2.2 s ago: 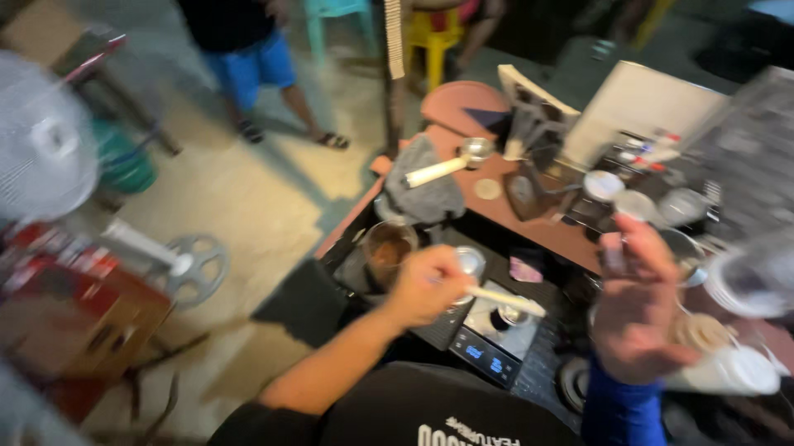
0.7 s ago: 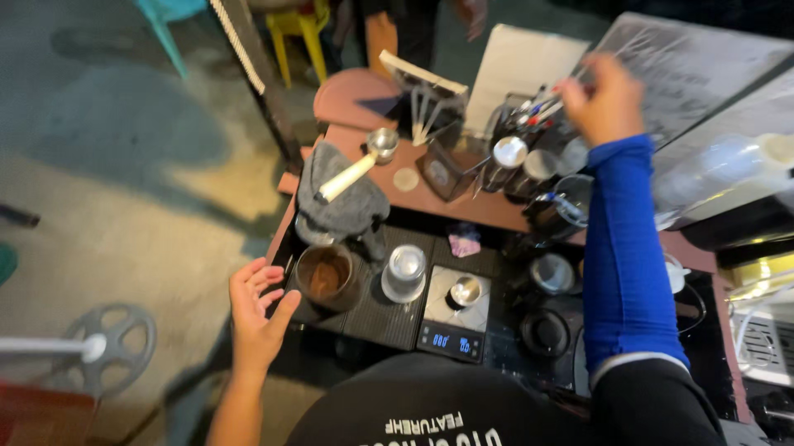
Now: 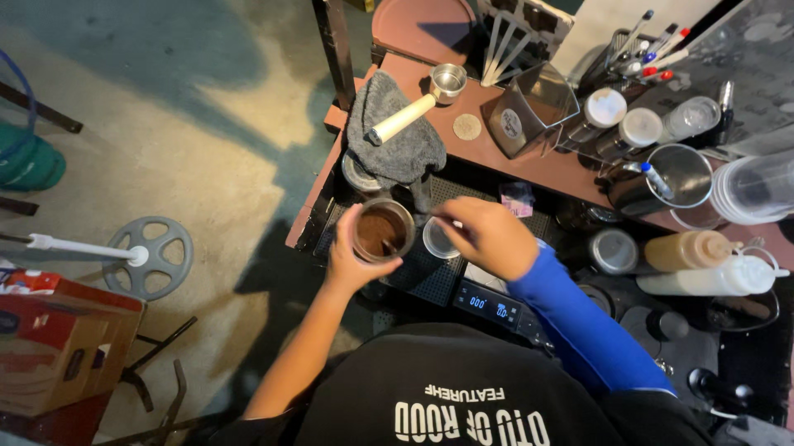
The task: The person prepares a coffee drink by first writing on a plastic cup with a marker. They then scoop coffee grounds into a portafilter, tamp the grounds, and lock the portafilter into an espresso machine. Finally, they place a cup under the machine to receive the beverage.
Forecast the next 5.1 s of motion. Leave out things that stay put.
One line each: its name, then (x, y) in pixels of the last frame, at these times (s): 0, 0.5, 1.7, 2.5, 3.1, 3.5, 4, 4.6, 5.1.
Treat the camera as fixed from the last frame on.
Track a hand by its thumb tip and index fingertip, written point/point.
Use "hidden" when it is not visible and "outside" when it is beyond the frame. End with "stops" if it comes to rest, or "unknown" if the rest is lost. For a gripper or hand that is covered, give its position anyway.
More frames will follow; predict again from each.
glass jar of coffee grounds: (382, 234) (345, 228) (756, 421) outside outside (548, 279) (493, 255) (510, 250) (497, 242)
long-handled brown spoon: (422, 217) hidden outside outside outside (567, 298) (516, 266) (516, 252) (524, 237)
clear plastic cup: (440, 238) (443, 224) hidden hidden (350, 202) stops
left hand: (397, 262)/(355, 207) (369, 267)/(318, 200) (680, 405)/(741, 355) outside (664, 438)/(778, 408) (500, 315)/(539, 234) (458, 294)/(488, 212) (479, 287)/(496, 204) (473, 281)/(480, 201)
right hand: (442, 231)/(439, 219) (439, 248)/(448, 188) outside outside outside (564, 326)/(575, 301) (522, 285)/(520, 271) (548, 246)/(535, 244) (575, 231)/(564, 230)

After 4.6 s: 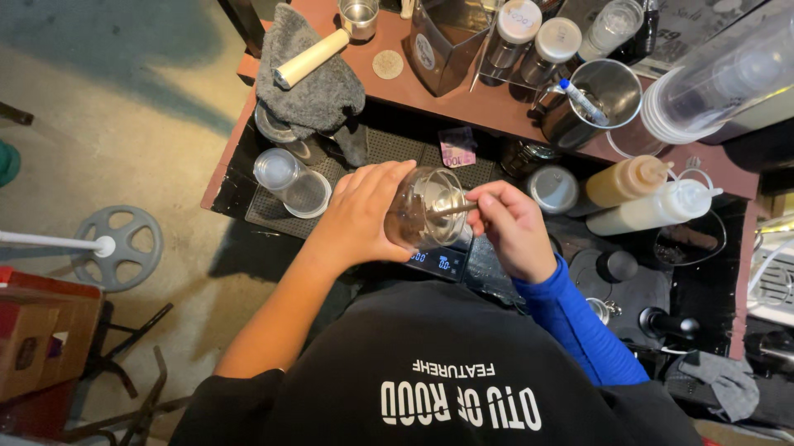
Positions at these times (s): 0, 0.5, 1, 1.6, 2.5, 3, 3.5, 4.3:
glass jar of coffee grounds: (426, 209) (417, 203) (397, 222) (399, 220) (434, 212) (424, 207) (394, 214) (427, 217)
long-handled brown spoon: (452, 211) (467, 195) (491, 193) (477, 208) (472, 199) (472, 202) (478, 194) (447, 228)
left hand: (411, 252)/(410, 163) (409, 246)/(401, 161) (392, 262)/(382, 185) (395, 260)/(382, 182) (423, 256)/(420, 168) (417, 253)/(407, 166) (394, 256)/(376, 179) (413, 260)/(412, 175)
right hand: (482, 201)/(470, 201) (517, 182)/(506, 182) (529, 182)/(521, 182) (503, 236)/(487, 218) (516, 189)/(503, 188) (523, 189)/(510, 189) (503, 198)/(498, 192) (473, 232)/(465, 224)

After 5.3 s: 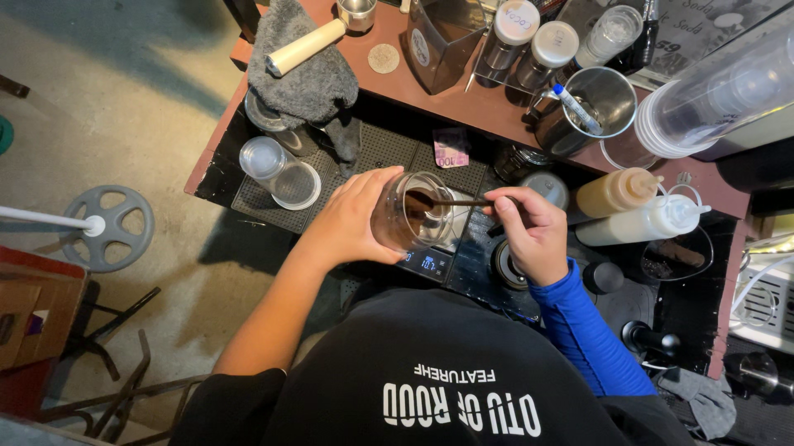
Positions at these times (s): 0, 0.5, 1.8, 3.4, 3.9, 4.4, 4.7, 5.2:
glass jar of coffee grounds: (411, 211) (409, 212) (384, 213) (380, 212) (379, 210) (376, 205) stops
long-handled brown spoon: (457, 203) (460, 202) (467, 201) (482, 194) (465, 206) (467, 203) (463, 210) (464, 217)
left hand: (401, 257)/(399, 168) (398, 257)/(397, 169) (377, 255)/(372, 176) (375, 255)/(366, 174) (374, 252)/(364, 173) (372, 250)/(359, 171) (374, 248)/(359, 169) (374, 243)/(357, 165)
right hand: (501, 200)/(492, 195) (511, 193)/(499, 190) (499, 202)/(495, 198) (525, 188)/(517, 189) (493, 211)/(489, 209) (492, 218)/(489, 216) (480, 220)/(477, 217) (491, 228)/(485, 224)

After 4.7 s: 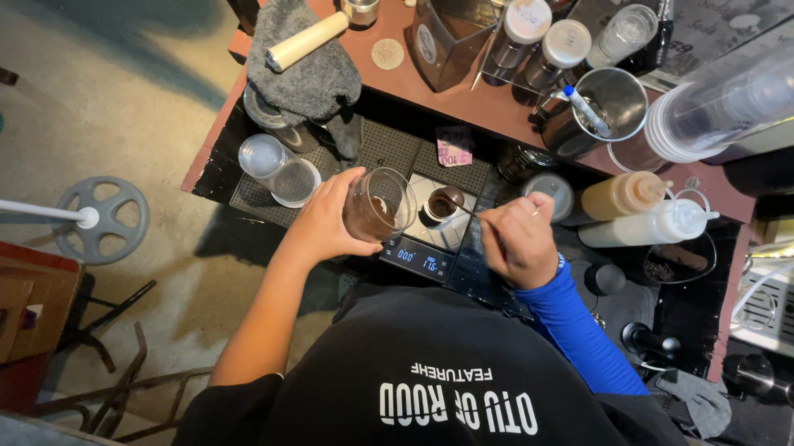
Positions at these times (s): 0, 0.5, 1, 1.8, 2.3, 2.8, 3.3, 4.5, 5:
glass jar of coffee grounds: (378, 206) (377, 201) (384, 189) (375, 163) (363, 154) (356, 167) stops
long-handled brown spoon: (466, 209) (467, 217) (403, 191) (365, 165) hidden hidden hidden hidden hidden
black jar lid with yellow knob: hidden hidden hidden (523, 261) (365, 129) (369, 157) (357, 145) (349, 151) (349, 151)
left hand: (376, 248)/(360, 168) (376, 243)/(358, 163) (389, 231)/(356, 155) (392, 202)/(308, 133) (288, 134)/(300, 107) (415, 154)/(396, 102) (397, 131)/(378, 79) (353, 224)/(350, 222) (316, 42)/(296, 26)
right hand: (484, 222)/(481, 218) (495, 229)/(489, 226) (452, 210)/(441, 183) (499, 277)/(542, 244) (368, 181)/(401, 103) (371, 203)/(393, 128) (461, 253)/(467, 237) (494, 318)/(503, 294) (451, 306)/(455, 281)

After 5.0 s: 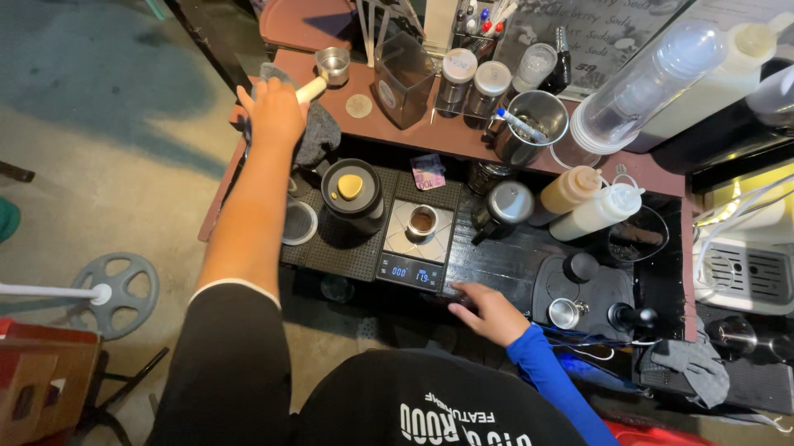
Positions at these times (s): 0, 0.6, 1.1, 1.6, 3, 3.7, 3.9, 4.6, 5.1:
portafilter with cream handle: (313, 87) (317, 192) (379, 245) (491, 264) (532, 291) (542, 289) (538, 289) (532, 281) (495, 286)
small metal dosing cup: (422, 223) (409, 222) (446, 246) (528, 273) (573, 275) (585, 268) (579, 266) (577, 261) (548, 246)
left hand: (306, 103)/(288, 93) (310, 224)/(286, 211) (366, 273)/(367, 263) (456, 284)/(465, 261) (517, 303)/(519, 302) (532, 301)/(532, 303) (529, 302)/(526, 305) (526, 297)/(517, 294) (485, 303)/(479, 301)
right hand: (454, 308)/(454, 286) (401, 240)/(423, 207) (432, 255)/(456, 226) (512, 284)/(541, 263) (556, 283)/(592, 262) (570, 279)/(602, 253) (562, 276)/(594, 253) (570, 279)/(592, 247) (541, 258)/(558, 232)

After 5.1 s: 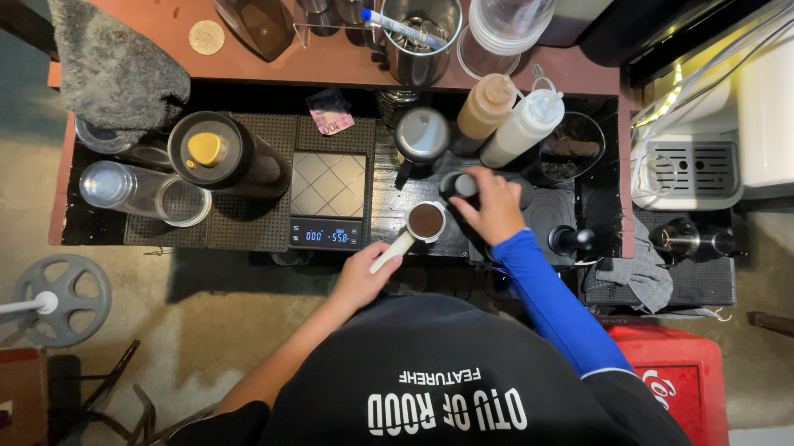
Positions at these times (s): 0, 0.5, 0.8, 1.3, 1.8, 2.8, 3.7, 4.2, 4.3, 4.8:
portafilter with cream handle: (408, 239) (443, 239) (458, 238) (465, 244) (451, 233) (452, 235) (461, 243) stops
round black coffee distributor: (514, 192) (514, 192) (514, 192) (514, 192) (514, 192) (514, 192) (491, 233) stops
silver filter basket: (500, 246) (500, 246) (500, 246) (500, 246) (500, 246) (545, 206) (556, 205) stops
left hand: (399, 260)/(395, 257) (428, 257)/(422, 253) (443, 257)/(436, 254) (449, 262)/(442, 261) (438, 251)/(436, 256) (438, 252)/(433, 255) (450, 257)/(444, 255) stops
right hand: (454, 201)/(468, 169) (451, 249)/(477, 181) (469, 244)/(483, 195) (488, 265)/(525, 197) (511, 328)/(511, 326) (536, 225)/(551, 188) (492, 251)/(490, 214) (478, 233)/(502, 215) (471, 227)/(508, 211) (478, 228)/(489, 178)

